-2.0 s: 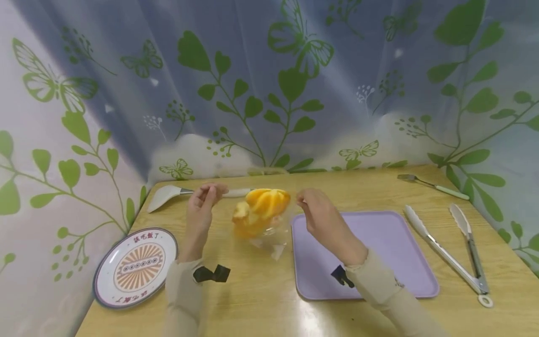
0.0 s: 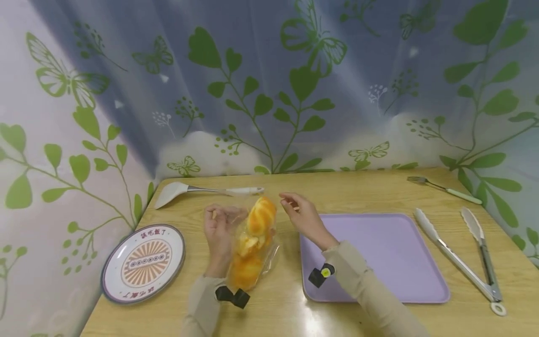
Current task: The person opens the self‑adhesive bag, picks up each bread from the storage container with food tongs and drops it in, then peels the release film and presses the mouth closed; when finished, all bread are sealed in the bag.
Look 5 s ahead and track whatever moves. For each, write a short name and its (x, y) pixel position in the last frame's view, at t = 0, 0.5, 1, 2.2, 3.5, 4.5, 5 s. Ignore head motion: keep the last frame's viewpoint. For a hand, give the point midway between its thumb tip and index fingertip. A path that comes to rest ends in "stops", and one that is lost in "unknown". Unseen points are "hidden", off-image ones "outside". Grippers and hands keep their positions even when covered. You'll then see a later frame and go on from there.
clear plastic bag of bread rolls: (253, 242) (255, 244) (261, 212) (259, 206) (270, 220) (269, 226) (273, 224)
left hand: (224, 207) (226, 209) (215, 202) (222, 189) (233, 191) stops
right hand: (280, 197) (274, 203) (291, 190) (289, 188) (292, 190) (294, 184) (302, 179)

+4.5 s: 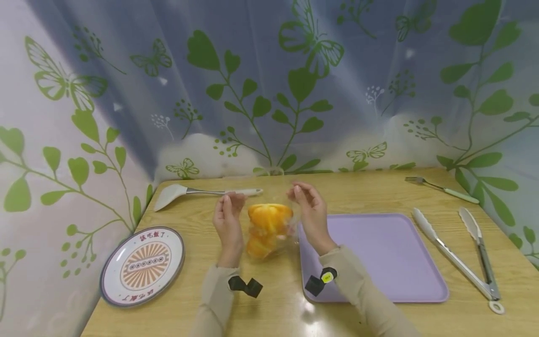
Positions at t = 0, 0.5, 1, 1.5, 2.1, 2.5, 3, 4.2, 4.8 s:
clear plastic bag of bread rolls: (268, 227) (272, 225) (267, 225) (268, 226) (268, 229) (262, 239) stops
left hand: (233, 193) (231, 189) (222, 191) (220, 189) (229, 188) (240, 189) (244, 190) (254, 195) (254, 193)
right hand: (293, 185) (301, 180) (301, 182) (305, 178) (304, 175) (242, 191) (245, 189) (260, 189) (257, 193)

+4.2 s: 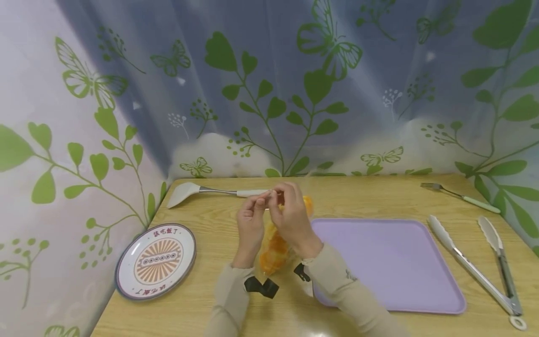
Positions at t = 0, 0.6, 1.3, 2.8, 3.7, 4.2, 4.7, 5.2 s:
clear plastic bag of bread rolls: (275, 241) (275, 240) (280, 236) (280, 237) (266, 229) (252, 228) (247, 224) (248, 224)
thin clear release film strip: hidden hidden hidden (283, 190) (324, 172) (357, 171) (333, 224) (288, 276)
left hand: (268, 195) (267, 194) (270, 193) (267, 195) (232, 189) (216, 189) stops
right hand: (274, 190) (271, 194) (292, 181) (288, 185) (347, 163) (380, 161) (339, 196) (288, 243)

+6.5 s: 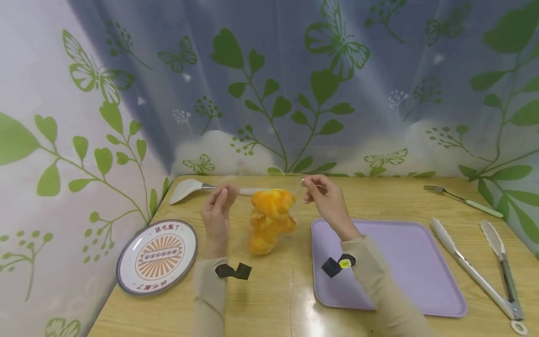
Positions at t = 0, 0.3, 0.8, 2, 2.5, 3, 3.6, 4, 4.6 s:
clear plastic bag of bread rolls: (271, 219) (273, 220) (277, 223) (278, 226) (275, 229) (274, 232) (273, 231) (279, 236) (284, 253)
left hand: (229, 186) (232, 186) (229, 193) (248, 188) (248, 187) (266, 201) (253, 193) (249, 191) (251, 197)
right hand: (301, 181) (307, 182) (311, 186) (301, 188) (300, 190) (293, 200) (304, 200) (310, 198) (318, 199)

